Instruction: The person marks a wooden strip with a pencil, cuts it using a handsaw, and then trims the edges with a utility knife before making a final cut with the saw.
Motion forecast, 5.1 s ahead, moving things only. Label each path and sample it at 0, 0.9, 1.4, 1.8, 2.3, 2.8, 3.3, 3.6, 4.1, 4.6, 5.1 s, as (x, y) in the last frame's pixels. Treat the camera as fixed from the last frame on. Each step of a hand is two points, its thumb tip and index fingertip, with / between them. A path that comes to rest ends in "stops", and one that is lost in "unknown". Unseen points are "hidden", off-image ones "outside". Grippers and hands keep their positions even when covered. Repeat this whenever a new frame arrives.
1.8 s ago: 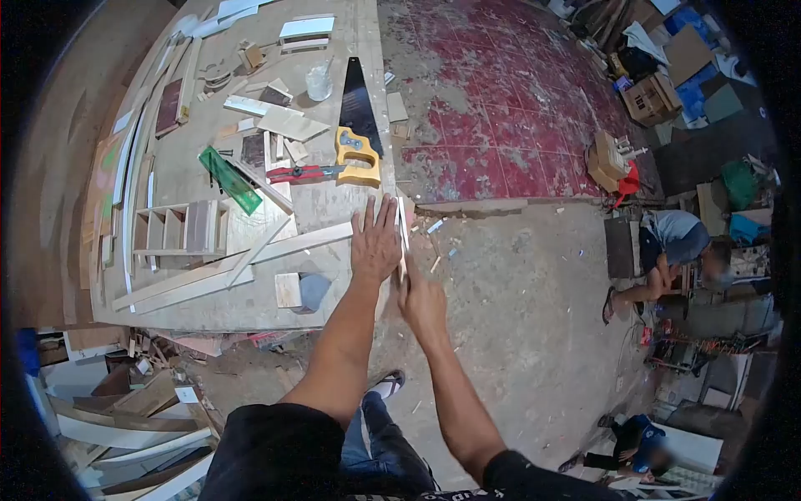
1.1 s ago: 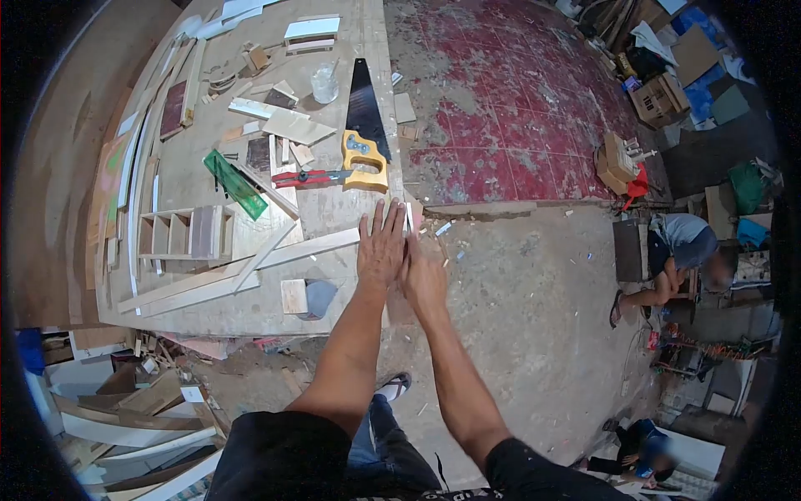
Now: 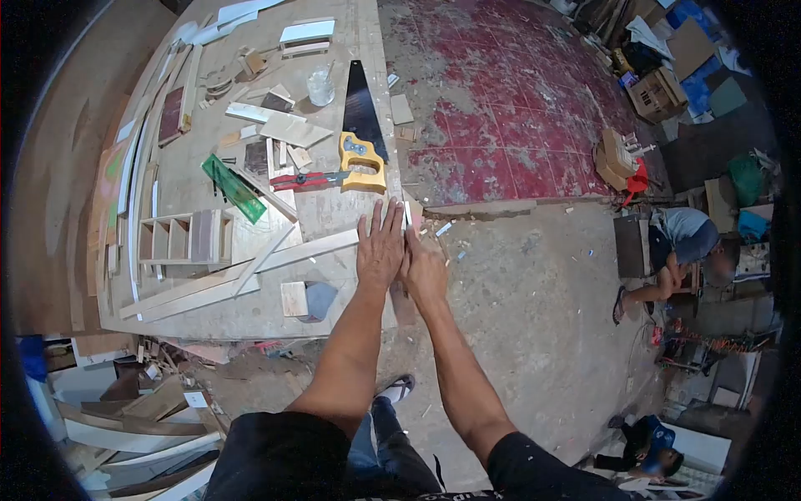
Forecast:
narrow saw blade with dark handle: (407, 224) (412, 257) (411, 240) (409, 237) (406, 216) (412, 251) (414, 251) (414, 265) (410, 241) (410, 235) (415, 264)
short pale wooden strip: (408, 215) (409, 247) (410, 247) (409, 230) (408, 210) (410, 250) (411, 250) (411, 249) (410, 231) (410, 240) (411, 250)
right hand: (407, 250)/(411, 227) (416, 308)/(422, 282) (411, 281)/(419, 256) (412, 269)/(415, 248) (409, 240)/(410, 228) (412, 293)/(417, 271) (413, 291)/(419, 265) (416, 308)/(420, 283) (412, 281)/(416, 255) (410, 277)/(415, 247) (415, 313)/(420, 284)

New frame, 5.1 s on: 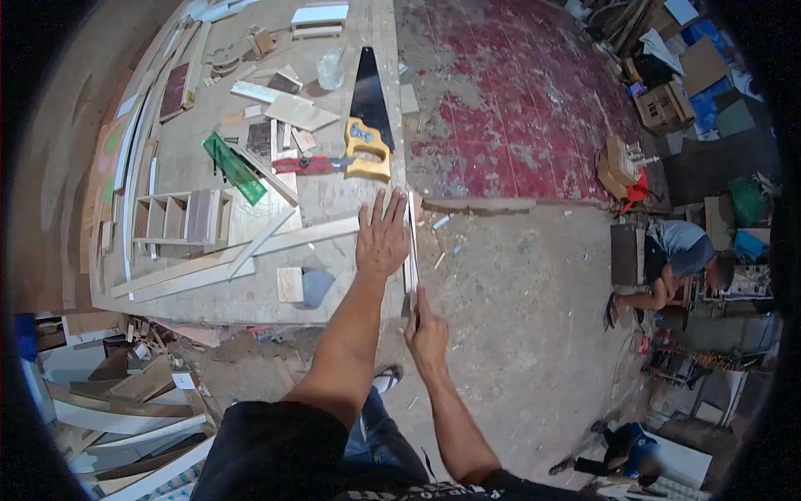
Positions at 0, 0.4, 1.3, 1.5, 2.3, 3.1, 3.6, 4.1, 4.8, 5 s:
narrow saw blade with dark handle: (416, 257) (417, 248) (410, 209) (412, 234) (417, 274) (416, 229) (409, 214) (415, 271) (427, 134) (468, 165)
short pale wooden strip: (412, 242) (412, 242) (412, 202) (411, 228) (412, 244) (412, 241) (411, 204) (411, 243) stops
right hand: (412, 306)/(420, 277) (417, 295)/(422, 270) (409, 238)/(414, 212) (414, 275)/(417, 252) (416, 331)/(422, 299) (418, 265)/(419, 249) (406, 235)/(413, 219) (412, 328)/(423, 298) (422, 159)/(431, 147) (453, 216)/(454, 220)

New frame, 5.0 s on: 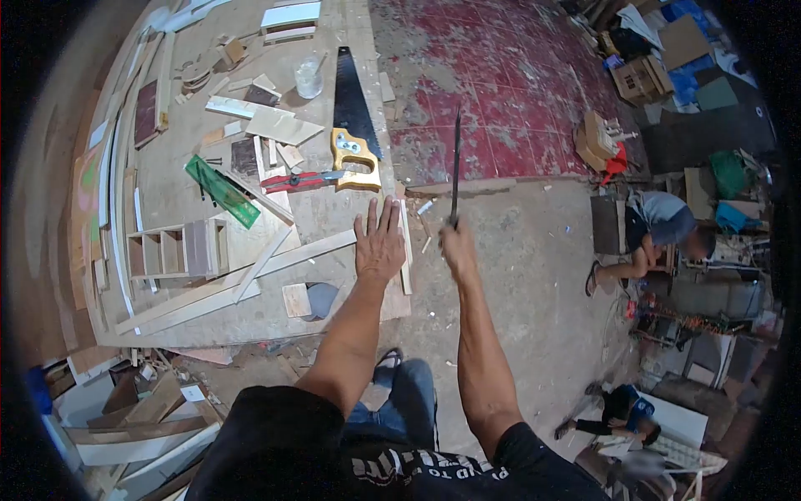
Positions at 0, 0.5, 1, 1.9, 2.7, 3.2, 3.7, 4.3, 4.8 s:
narrow saw blade with dark handle: (456, 169) (424, 235) (451, 246) (460, 287) (492, 249) (450, 285) (439, 250) (428, 244) (426, 242)
short pale wooden strip: (405, 248) (409, 246) (423, 262) (406, 329) (431, 360) (427, 299) (411, 266) (407, 262) (405, 256)
left hand: (398, 236)/(394, 204) (402, 240)/(392, 211) (425, 309)/(442, 274) (400, 336)/(401, 313) (429, 355)/(436, 337) (425, 275)/(428, 263) (407, 263)/(391, 232) (406, 266)/(398, 221) (402, 244)/(396, 216)
right hand: (444, 220)/(445, 222) (411, 279)/(415, 281) (442, 300)/(453, 308) (428, 355)/(425, 340) (446, 364)/(447, 344) (441, 336)/(439, 322) (418, 298)/(419, 293) (411, 289)/(411, 284) (408, 288)/(409, 282)

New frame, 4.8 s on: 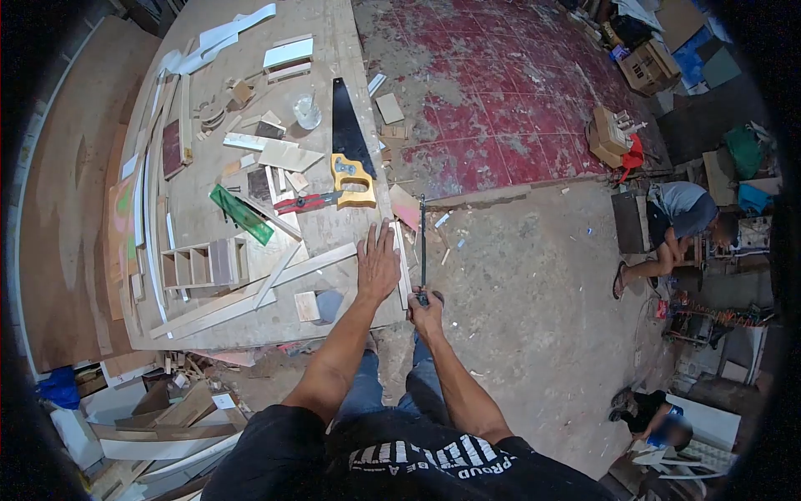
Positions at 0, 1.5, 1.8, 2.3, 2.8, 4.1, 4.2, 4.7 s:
narrow saw blade with dark handle: (423, 250) (402, 253) (400, 247) (400, 255) (400, 253) (406, 274) (409, 277) (402, 251)
short pale wooden strip: (402, 264) (403, 263) (402, 264) (401, 261) (400, 262) (403, 264) (405, 263) (401, 244)
right hand: (408, 293)/(410, 289) (406, 305)/(418, 284) (410, 299)/(419, 277) (404, 295)/(411, 278) (402, 293)/(410, 272) (411, 322)/(413, 298) (413, 324)/(415, 302) (402, 281)/(406, 258)

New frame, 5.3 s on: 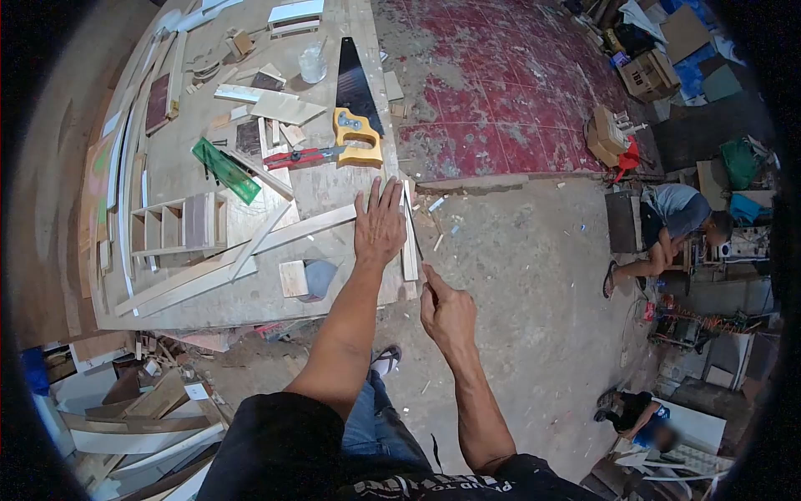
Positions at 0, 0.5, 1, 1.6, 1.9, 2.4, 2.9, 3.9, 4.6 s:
narrow saw blade with dark handle: (414, 230) (417, 221) (406, 204) (407, 207) (410, 215) (414, 235) (407, 215) (410, 223) (418, 229)
short pale wooden strip: (409, 233) (409, 233) (407, 194) (408, 196) (408, 206) (409, 229) (409, 222) (408, 208) (411, 233)
right hand: (428, 290)/(427, 266) (428, 268)/(428, 247) (411, 225)/(409, 215) (407, 231)/(409, 216) (410, 250)/(413, 232) (416, 284)/(421, 262) (410, 259)/(414, 233) (412, 254)/(414, 233) (430, 284)/(431, 261)

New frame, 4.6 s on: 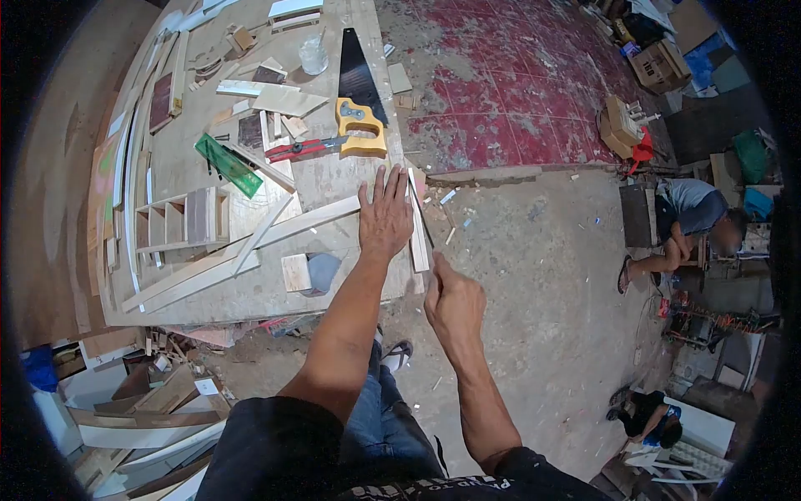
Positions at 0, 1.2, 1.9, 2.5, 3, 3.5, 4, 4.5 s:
narrow saw blade with dark handle: (422, 219) (411, 190) (411, 192) (417, 217) (412, 192) (417, 227) (412, 201) (416, 227)
short pale wooden strip: (417, 224) (412, 180) (412, 182) (415, 219) (413, 183) (415, 217) (412, 189) (415, 219)
right hand: (435, 278)/(436, 253) (413, 213)/(416, 207) (410, 216)/(414, 205) (418, 258)/(421, 240) (413, 225)/(414, 202) (417, 256)/(420, 238) (413, 233)/(416, 215) (421, 279)/(423, 262)

